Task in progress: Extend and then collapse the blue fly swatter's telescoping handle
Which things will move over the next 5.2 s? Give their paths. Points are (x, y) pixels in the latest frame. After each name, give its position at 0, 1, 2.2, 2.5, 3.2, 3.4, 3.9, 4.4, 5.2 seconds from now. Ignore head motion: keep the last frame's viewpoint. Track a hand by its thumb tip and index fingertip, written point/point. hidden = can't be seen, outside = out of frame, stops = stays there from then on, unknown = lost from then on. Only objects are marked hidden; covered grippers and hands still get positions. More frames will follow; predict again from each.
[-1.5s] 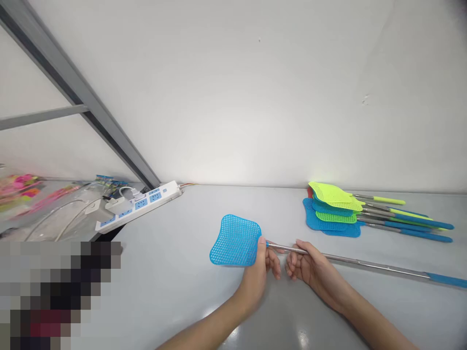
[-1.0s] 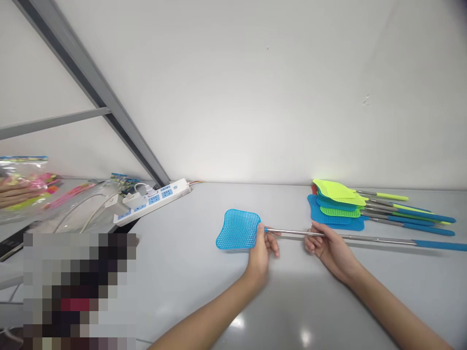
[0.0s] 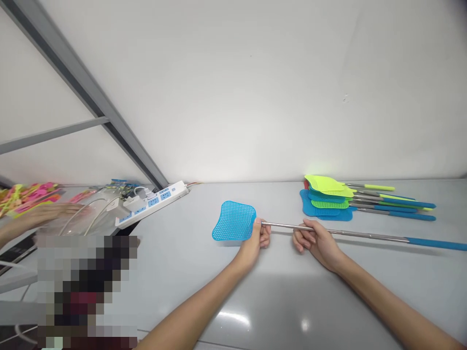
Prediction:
blue telescoping fly swatter: (323, 230) (323, 236) (338, 222) (337, 223) (336, 222) (336, 222) (336, 220) (318, 212) (316, 216)
left hand: (261, 218)/(270, 233) (270, 227)/(285, 246) (260, 215)/(268, 218) (262, 217)/(268, 221) (264, 218)/(269, 220) (264, 218)/(268, 220) (263, 217)/(268, 219) (253, 209)/(258, 211) (244, 206)/(240, 201)
right hand: (304, 220)/(317, 241) (300, 224)/(312, 249) (312, 213)/(325, 235) (311, 218)/(327, 238) (310, 217)/(319, 238) (309, 215)/(313, 237) (309, 212)/(311, 231) (325, 204)/(323, 210) (336, 202)/(338, 211)

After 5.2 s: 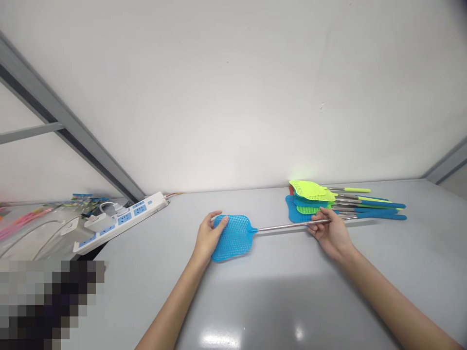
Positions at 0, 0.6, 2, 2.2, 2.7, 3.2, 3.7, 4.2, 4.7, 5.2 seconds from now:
blue telescoping fly swatter: (302, 225) (301, 230) (298, 245) (297, 246) (294, 247) (294, 247) (293, 249) stops
left hand: (229, 218)/(224, 213) (266, 250)/(271, 242) (267, 260)/(265, 274) stops
right hand: (320, 208)/(323, 218) (316, 210)/(317, 222) (325, 213)/(334, 227) (324, 213)/(332, 228) (321, 216)/(330, 230) (320, 215)/(328, 232) (320, 217)/(328, 233) (319, 217)/(326, 234) (317, 219)/(324, 236) (315, 222)/(323, 237)

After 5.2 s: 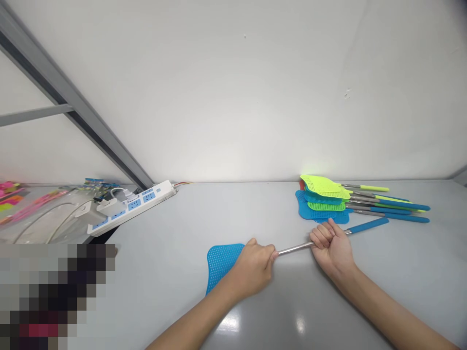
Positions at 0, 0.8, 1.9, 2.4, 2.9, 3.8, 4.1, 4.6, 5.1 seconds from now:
blue telescoping fly swatter: (301, 247) (298, 241) (299, 243) (302, 258) (301, 259) (301, 262) (300, 261) (297, 253) (292, 254)
left hand: (277, 253)/(270, 268) (272, 247)/(272, 256) (276, 247)/(272, 253) (280, 260)/(278, 270) (281, 262)/(280, 272) (285, 264)/(283, 275) (285, 263)/(283, 273) (281, 259)/(294, 250) (292, 261)/(286, 264)
right hand: (327, 219)/(335, 235) (326, 220)/(334, 234) (324, 223)/(333, 237) (325, 233)/(334, 253) (325, 235)/(333, 255) (321, 238)/(330, 258) (319, 235)/(327, 255) (314, 230)/(324, 245) (313, 230)/(319, 246)

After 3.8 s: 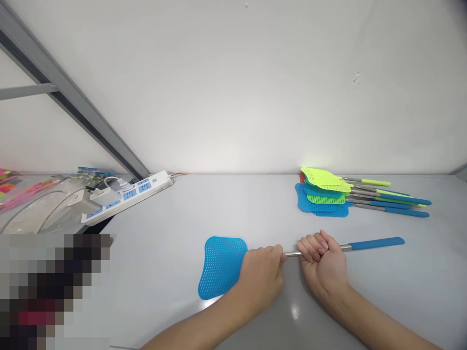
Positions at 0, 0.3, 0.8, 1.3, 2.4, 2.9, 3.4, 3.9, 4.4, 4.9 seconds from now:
blue telescoping fly swatter: (298, 254) (297, 253) (295, 245) (289, 246) (306, 233) (306, 233) (306, 236) (306, 236) (309, 237) (315, 234)
left hand: (282, 255)/(280, 266) (282, 254)/(280, 264) (278, 251)/(292, 242) (289, 253)/(283, 255) (278, 245)/(278, 241) (278, 247)/(276, 249) (282, 251)/(276, 262) (282, 254)/(276, 262) (286, 256)/(277, 262) (287, 257)/(280, 251)
right hand: (319, 231)/(328, 251) (317, 228)/(325, 247) (313, 222)/(321, 238) (311, 223)/(317, 239) (327, 212)/(336, 225) (327, 210)/(335, 222) (321, 211)/(333, 222) (323, 210)/(334, 220) (325, 210)/(337, 218) (331, 207)/(344, 216)

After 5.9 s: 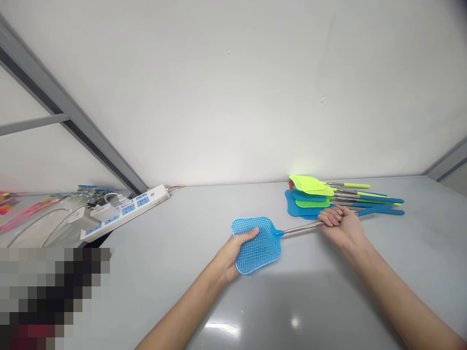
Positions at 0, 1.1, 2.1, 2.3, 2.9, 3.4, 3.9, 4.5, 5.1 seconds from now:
blue telescoping fly swatter: (312, 226) (306, 233) (305, 235) (305, 235) (304, 238) (305, 238) (305, 238) stops
right hand: (332, 207)/(346, 216) (329, 213)/(338, 226) (325, 218)/(334, 229) (324, 218)/(333, 230) (320, 220)/(329, 230) (320, 219)/(329, 230) (318, 219)/(326, 232) (317, 222)/(322, 232) (316, 224)/(320, 236)

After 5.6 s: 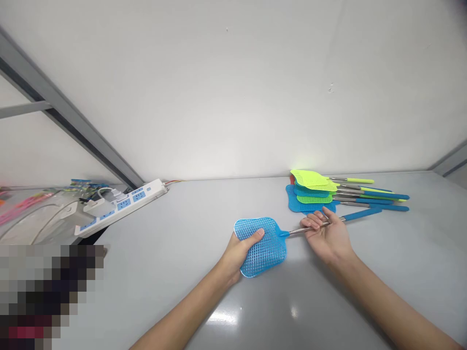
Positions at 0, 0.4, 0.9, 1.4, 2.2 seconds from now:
right hand: (321, 207)/(327, 220) (333, 205)/(341, 213) (337, 207)/(344, 222) (335, 209)/(342, 223) (331, 212)/(339, 227)

